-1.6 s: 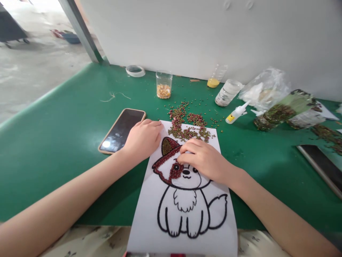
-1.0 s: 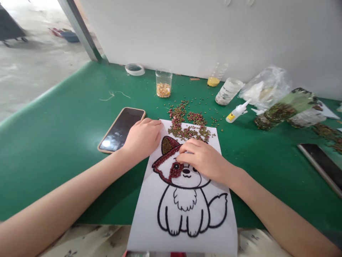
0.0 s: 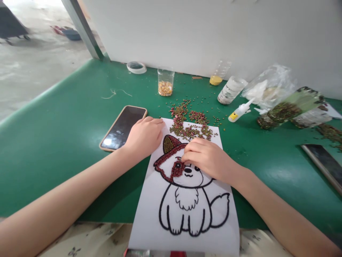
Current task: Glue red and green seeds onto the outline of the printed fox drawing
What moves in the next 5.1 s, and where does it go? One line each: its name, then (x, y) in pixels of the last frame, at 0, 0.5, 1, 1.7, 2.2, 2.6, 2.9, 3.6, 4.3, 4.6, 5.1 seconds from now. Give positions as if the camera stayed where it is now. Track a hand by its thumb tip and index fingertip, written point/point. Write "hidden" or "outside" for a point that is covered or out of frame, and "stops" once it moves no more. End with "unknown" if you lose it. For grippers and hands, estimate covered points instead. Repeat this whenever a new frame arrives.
right hand: (185, 160)/(183, 164) (186, 159)/(183, 163) (187, 159)/(183, 164) (193, 153)/(178, 158) (193, 152)/(180, 156) (194, 153)/(181, 159) (194, 154)/(182, 160) (193, 153)/(183, 158) (193, 154)/(184, 159) (192, 154)/(185, 158) (185, 155)/(181, 159)

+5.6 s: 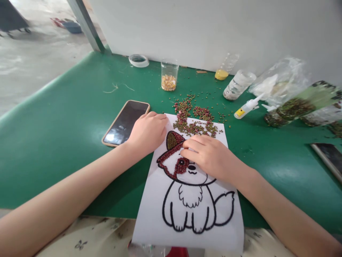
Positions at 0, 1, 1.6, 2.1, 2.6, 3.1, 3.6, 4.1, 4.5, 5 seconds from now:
left hand: (164, 126)/(168, 124) (163, 125)/(167, 125) (163, 124)/(167, 124) (164, 124)/(168, 123) (167, 124)/(172, 121) (189, 139)/(193, 136) (181, 135)/(176, 142) (177, 138)/(178, 142) (181, 139)/(179, 142) (177, 136)/(172, 145)
right hand: (189, 153)/(185, 157) (234, 114)/(230, 115) (238, 118)/(236, 118) (236, 115)/(237, 114) (218, 117)/(211, 123) (216, 129)/(186, 135) (206, 151)/(183, 132) (218, 139)/(183, 136) (220, 140)/(183, 137) (219, 145)/(179, 137)

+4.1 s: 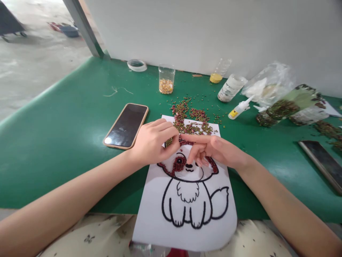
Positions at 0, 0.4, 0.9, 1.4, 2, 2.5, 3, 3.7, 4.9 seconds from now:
left hand: (174, 137)/(175, 142) (178, 139)/(177, 142) (175, 136)/(170, 145) (174, 138)/(174, 144) (176, 141)/(178, 143) (175, 137)/(173, 143) (175, 138)/(174, 143) (176, 141)/(177, 144) (173, 130)/(170, 139)
right hand: (210, 137)/(180, 136) (212, 139)/(180, 136) (211, 142)/(177, 137) (215, 135)/(178, 138) (217, 127)/(181, 140) (219, 131)/(178, 139) (220, 126)/(180, 143) (222, 126)/(192, 146) (225, 121)/(210, 146)

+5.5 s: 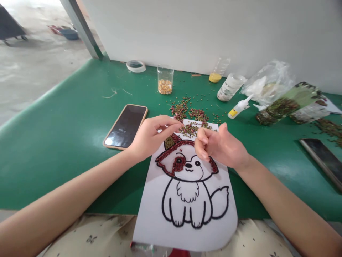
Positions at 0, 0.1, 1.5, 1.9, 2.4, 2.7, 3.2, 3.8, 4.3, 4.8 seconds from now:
left hand: (180, 125)/(183, 127) (178, 121)/(185, 124) (177, 120)/(182, 123) (174, 124)/(166, 128) (187, 151)/(189, 141) (185, 142)/(182, 147) (185, 148)/(180, 156) (185, 146)/(188, 147) (167, 120)/(175, 119) (166, 117)/(165, 121)
right hand: (224, 119)/(210, 145) (224, 120)/(210, 144) (223, 121)/(208, 146) (224, 120)/(209, 146) (219, 122)/(189, 142) (214, 126)/(184, 141) (208, 129)/(189, 149) (219, 121)/(213, 147) (258, 101)/(263, 106) (233, 106)/(254, 95)

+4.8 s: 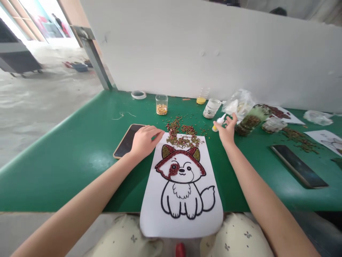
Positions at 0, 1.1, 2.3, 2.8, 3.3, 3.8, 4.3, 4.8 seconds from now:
small white glue bottle with yellow label: (219, 124) (191, 130) (180, 140) stops
left hand: (164, 133)/(163, 136) (186, 139)/(190, 120) (187, 148)/(188, 140) (184, 148)/(188, 141) stops
right hand: (215, 122)/(230, 114) (190, 131)/(191, 120) (177, 151)/(177, 132) (177, 149)/(178, 136) stops

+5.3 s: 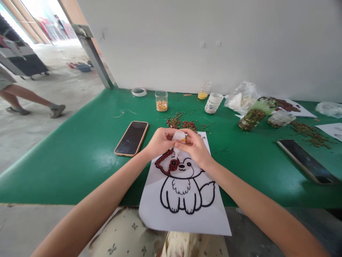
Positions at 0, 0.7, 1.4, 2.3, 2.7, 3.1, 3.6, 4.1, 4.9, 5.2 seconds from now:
small white glue bottle with yellow label: (179, 138) (179, 138) (177, 138) (175, 138) (176, 138) (180, 142) (180, 142) (181, 140) (165, 124) (159, 122)
left hand: (180, 145)/(185, 139) (180, 146)/(184, 140) (179, 145)/(183, 140) (180, 142)/(181, 140) (184, 143)/(183, 139) (185, 148)/(185, 145) (186, 148)/(186, 144) (187, 147)/(186, 144) (172, 120)/(169, 123) (166, 116)/(163, 121)
right hand: (173, 144)/(178, 134) (173, 144)/(178, 134) (173, 144)/(177, 133) (175, 139)/(176, 133) (197, 122)/(188, 127) (197, 122)/(188, 128) (196, 122)/(188, 128) (196, 122)/(188, 129) (192, 124)/(187, 134) (179, 135)/(177, 137)

